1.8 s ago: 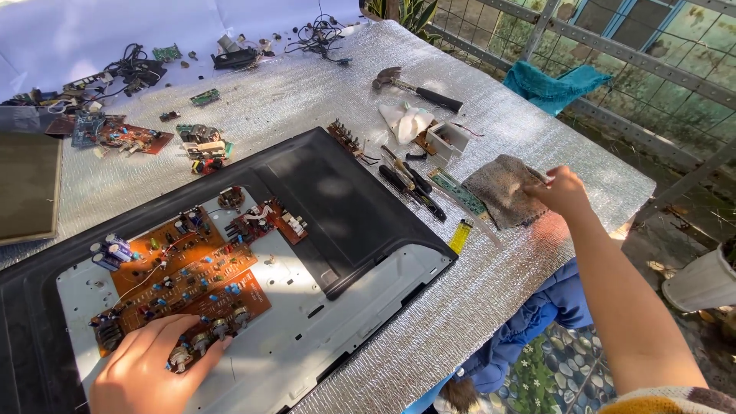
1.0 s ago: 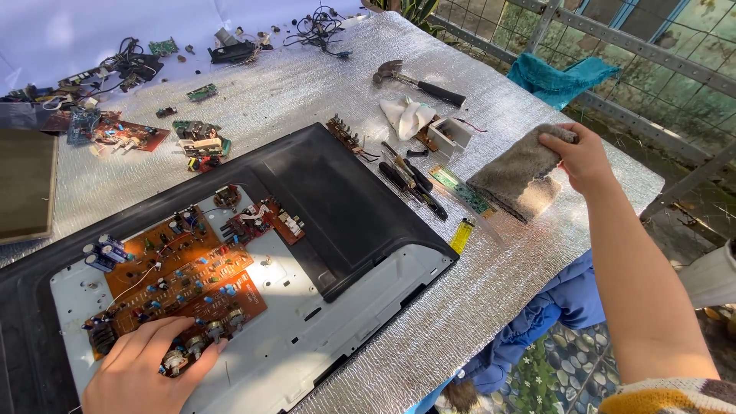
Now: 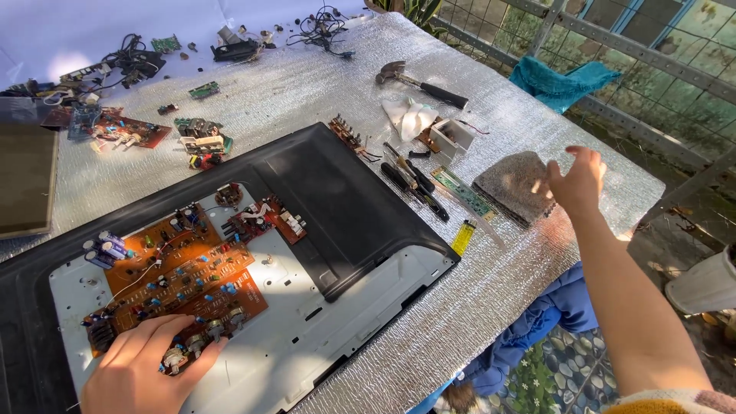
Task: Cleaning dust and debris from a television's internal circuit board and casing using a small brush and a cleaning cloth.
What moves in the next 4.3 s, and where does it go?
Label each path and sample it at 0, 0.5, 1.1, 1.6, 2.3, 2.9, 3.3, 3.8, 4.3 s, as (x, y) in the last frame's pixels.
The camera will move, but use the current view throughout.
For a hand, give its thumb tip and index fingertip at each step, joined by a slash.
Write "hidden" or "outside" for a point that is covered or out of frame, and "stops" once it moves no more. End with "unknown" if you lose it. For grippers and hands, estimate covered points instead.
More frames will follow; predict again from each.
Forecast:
gray cleaning cloth: (515, 186) (509, 187) (511, 194) (508, 190) (506, 196) (509, 195) (510, 199) (510, 222) (520, 228)
right hand: (552, 162)/(568, 152) (500, 167)/(516, 165) (489, 181)/(499, 163) (512, 194)/(508, 186) (521, 202)/(518, 205) (524, 219)/(519, 217) (538, 207)/(533, 205) (538, 217)/(531, 217) (552, 196)/(541, 198)

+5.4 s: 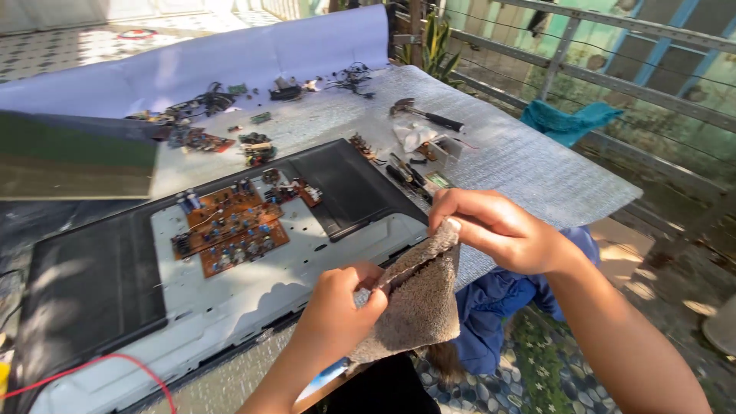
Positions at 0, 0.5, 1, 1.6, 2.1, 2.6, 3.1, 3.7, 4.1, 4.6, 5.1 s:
gray cleaning cloth: (414, 299) (352, 280) (347, 295) (318, 332) (287, 293) (280, 289) (298, 320) (297, 322) (278, 273) (292, 307) (301, 315)
left hand: (379, 290)/(387, 294) (272, 286)/(287, 279) (249, 295)/(235, 292) (168, 310)/(162, 288) (164, 259)/(162, 248) (156, 268)/(157, 258) (218, 386)/(220, 381) (202, 349)/(214, 336) (155, 239)/(157, 232) (202, 356)/(206, 356) (229, 397)/(236, 389)
right hand: (454, 226)/(432, 235) (439, 174)/(425, 178) (447, 161)/(428, 154) (391, 179)/(376, 179) (348, 183)/(341, 185) (348, 200)/(337, 194) (383, 297)/(378, 296) (364, 265)/(353, 262) (333, 174)/(328, 168) (375, 275)/(374, 278) (384, 302)/(386, 307)

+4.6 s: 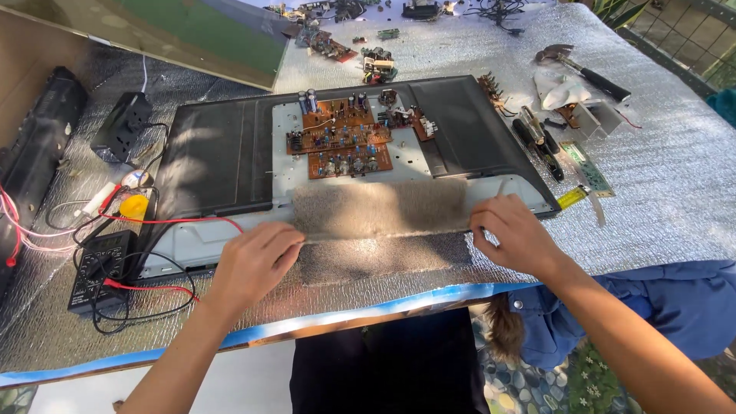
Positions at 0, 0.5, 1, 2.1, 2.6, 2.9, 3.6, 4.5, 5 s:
gray cleaning cloth: (382, 228) (386, 238) (386, 242) stops
left hand: (298, 240)/(300, 241) (307, 283)/(314, 279) (308, 287)/(310, 281) (310, 301)/(310, 295) (306, 304)/(309, 293) (288, 307)/(300, 271) outside (385, 274)/(390, 239) (372, 280)/(394, 247)
right hand: (472, 227)/(471, 229) (473, 257)/(473, 263) (479, 259)/(482, 265) (428, 315)/(419, 286) (428, 314)/(418, 283) (429, 312)/(419, 284) (429, 315)/(418, 286) (406, 309)/(408, 277) (397, 318)/(406, 280)

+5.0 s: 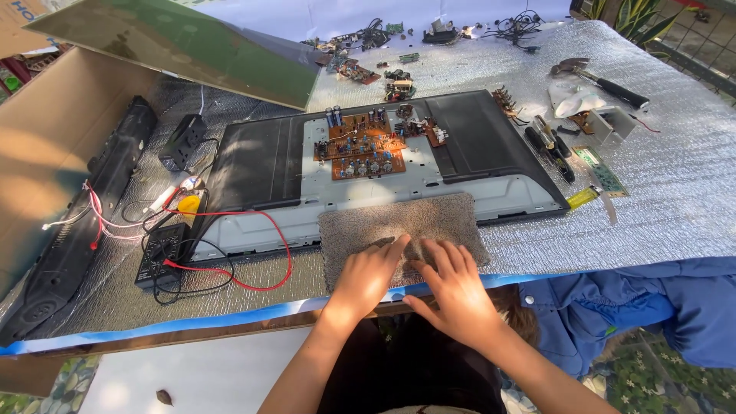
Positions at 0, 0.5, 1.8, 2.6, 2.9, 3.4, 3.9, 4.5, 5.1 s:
left hand: (385, 268)/(404, 238) (386, 260)/(398, 243) (356, 236)/(360, 224) (384, 247)/(383, 223) (382, 249)/(376, 228) (381, 257)/(387, 237) (378, 253)/(389, 232) (376, 265)/(392, 251) (366, 236)/(368, 224)
right hand: (405, 299)/(414, 265) (395, 311)/(399, 270) (397, 309)/(400, 271) stops

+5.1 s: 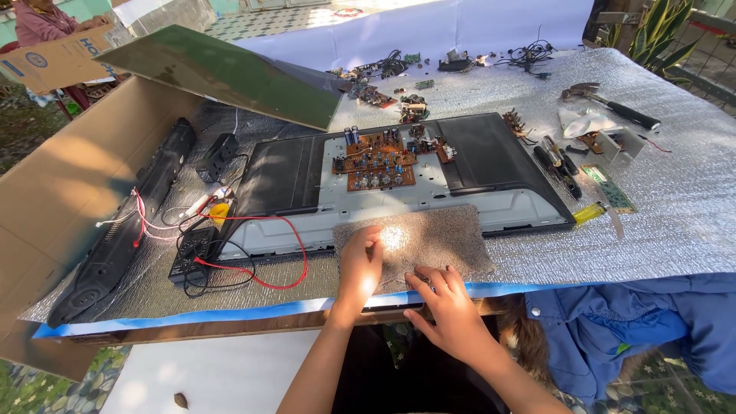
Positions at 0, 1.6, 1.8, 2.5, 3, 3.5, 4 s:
gray cleaning cloth: (412, 247) (412, 247) (412, 247) (412, 247) (410, 255) (417, 275) (416, 286)
right hand: (406, 310)/(407, 278) (408, 310)/(410, 274) (406, 310)/(409, 274) (444, 295)/(441, 272) (445, 289)/(443, 280) (427, 312)/(432, 336) (416, 330)/(428, 358)

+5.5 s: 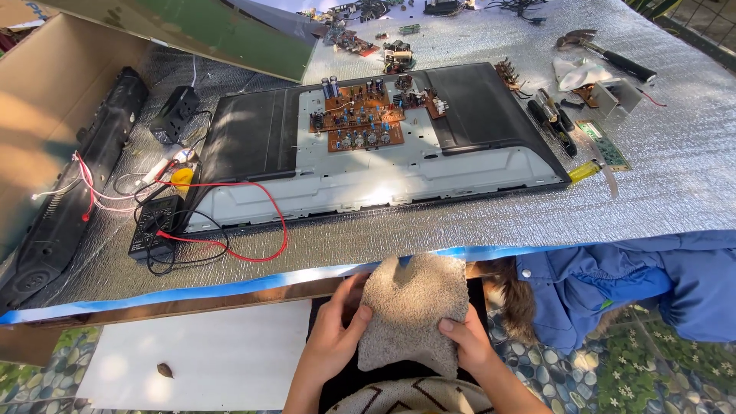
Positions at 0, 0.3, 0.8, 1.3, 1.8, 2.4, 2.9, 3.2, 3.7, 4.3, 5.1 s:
gray cleaning cloth: (414, 313) (407, 315) (400, 299) (407, 350) (411, 278) (409, 243) (409, 240) (407, 240) stops
left hand: (372, 307)/(372, 280) (377, 320)/(386, 304) (362, 320)/(352, 319) (350, 323)/(370, 297) (344, 254)/(370, 223) (357, 240)/(372, 234) (360, 239)/(373, 231) (357, 239)/(376, 229) (351, 234)/(376, 219) (349, 230)/(371, 219) (398, 287)/(390, 260)
right hand: (443, 321)/(433, 294) (430, 300)/(420, 290) (436, 316)/(436, 300) (440, 325)/(436, 295) (434, 238)/(426, 220) (442, 203)/(438, 187) (439, 202)/(436, 193) (420, 207)/(435, 192) (423, 204)/(426, 185) (419, 203)/(427, 185) (423, 246)/(428, 230)

